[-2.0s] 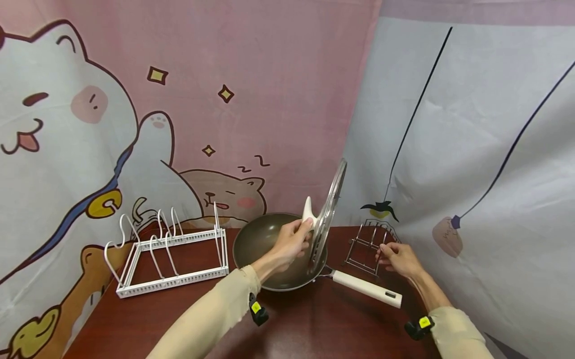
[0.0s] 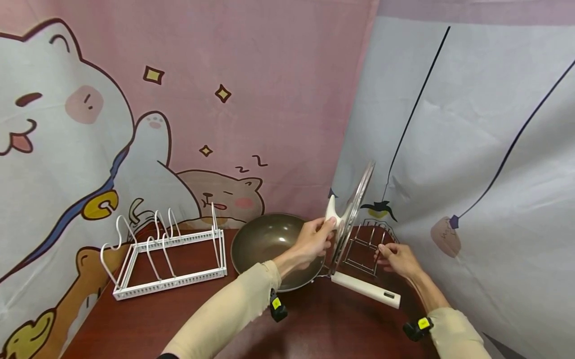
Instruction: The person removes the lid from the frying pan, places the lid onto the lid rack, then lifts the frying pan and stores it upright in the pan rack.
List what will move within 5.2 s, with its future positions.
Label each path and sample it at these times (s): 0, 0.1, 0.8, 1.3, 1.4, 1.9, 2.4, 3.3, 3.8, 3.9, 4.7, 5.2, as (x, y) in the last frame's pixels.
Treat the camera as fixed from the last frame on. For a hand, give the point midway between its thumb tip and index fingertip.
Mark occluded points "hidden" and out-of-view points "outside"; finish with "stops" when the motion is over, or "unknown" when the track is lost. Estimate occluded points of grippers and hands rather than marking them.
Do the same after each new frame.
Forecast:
glass lid with white handle: (351, 217) (352, 218) (358, 219) (359, 219) (359, 219) (365, 220) (366, 220) (367, 222) (365, 224) stops
left hand: (343, 225) (344, 225) (350, 227) (352, 227) (352, 227) (359, 226) (360, 225) (361, 228) (362, 228) (361, 229) (360, 233) (359, 234)

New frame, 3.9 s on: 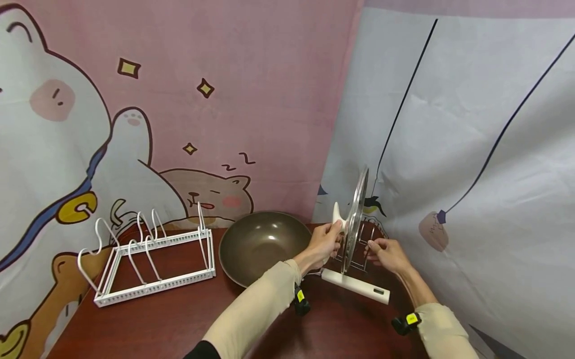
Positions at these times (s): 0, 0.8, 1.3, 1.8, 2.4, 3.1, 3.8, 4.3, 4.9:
left hand: (351, 226) (349, 230) (349, 231) (351, 229) (351, 227) (352, 226) (354, 225) (350, 225) (338, 221)

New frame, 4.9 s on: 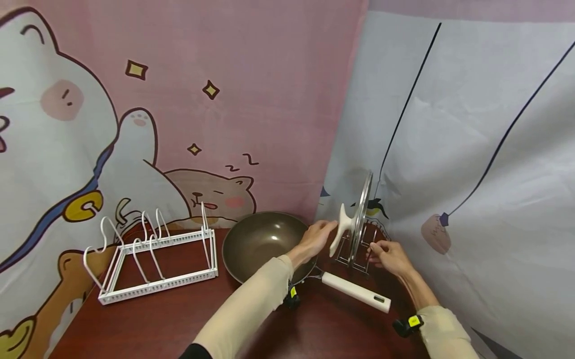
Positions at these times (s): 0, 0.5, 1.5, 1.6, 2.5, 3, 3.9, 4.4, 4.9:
left hand: (340, 223) (325, 220) (295, 227) (292, 229) (273, 242) (259, 250) (245, 264) stops

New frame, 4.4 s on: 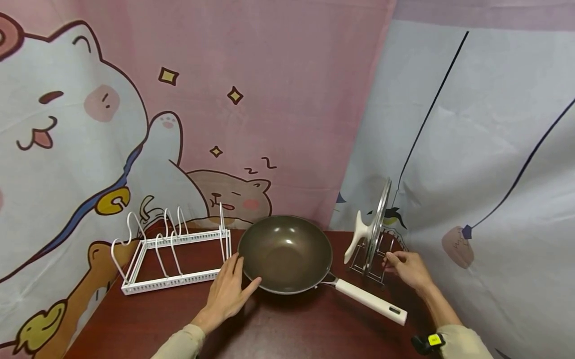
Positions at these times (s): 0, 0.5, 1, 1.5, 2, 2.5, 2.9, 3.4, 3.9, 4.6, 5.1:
right hand: (393, 259) (397, 259) (388, 275) (374, 296) (368, 302) (367, 302) (365, 306) (363, 311) (359, 316) (355, 322) (350, 325)

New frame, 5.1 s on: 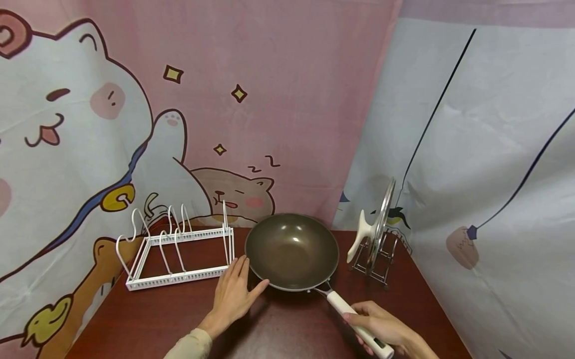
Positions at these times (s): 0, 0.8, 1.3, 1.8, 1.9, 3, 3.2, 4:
right hand: (353, 324) (340, 327) (335, 329) (330, 331) (329, 331) (317, 337) (315, 339) (307, 338)

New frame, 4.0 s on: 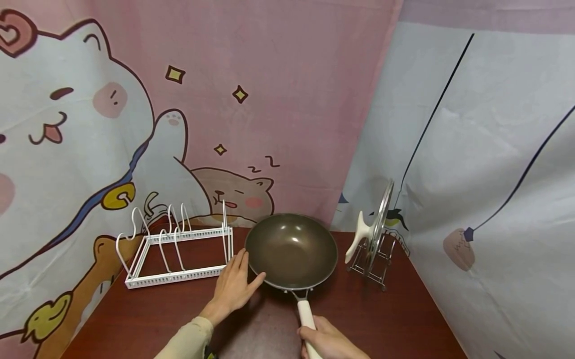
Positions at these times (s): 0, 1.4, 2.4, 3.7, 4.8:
left hand: (261, 263) (297, 306) (315, 304) (317, 296) (318, 299)
right hand: (305, 337) (312, 340) (304, 349) (306, 344) (307, 344)

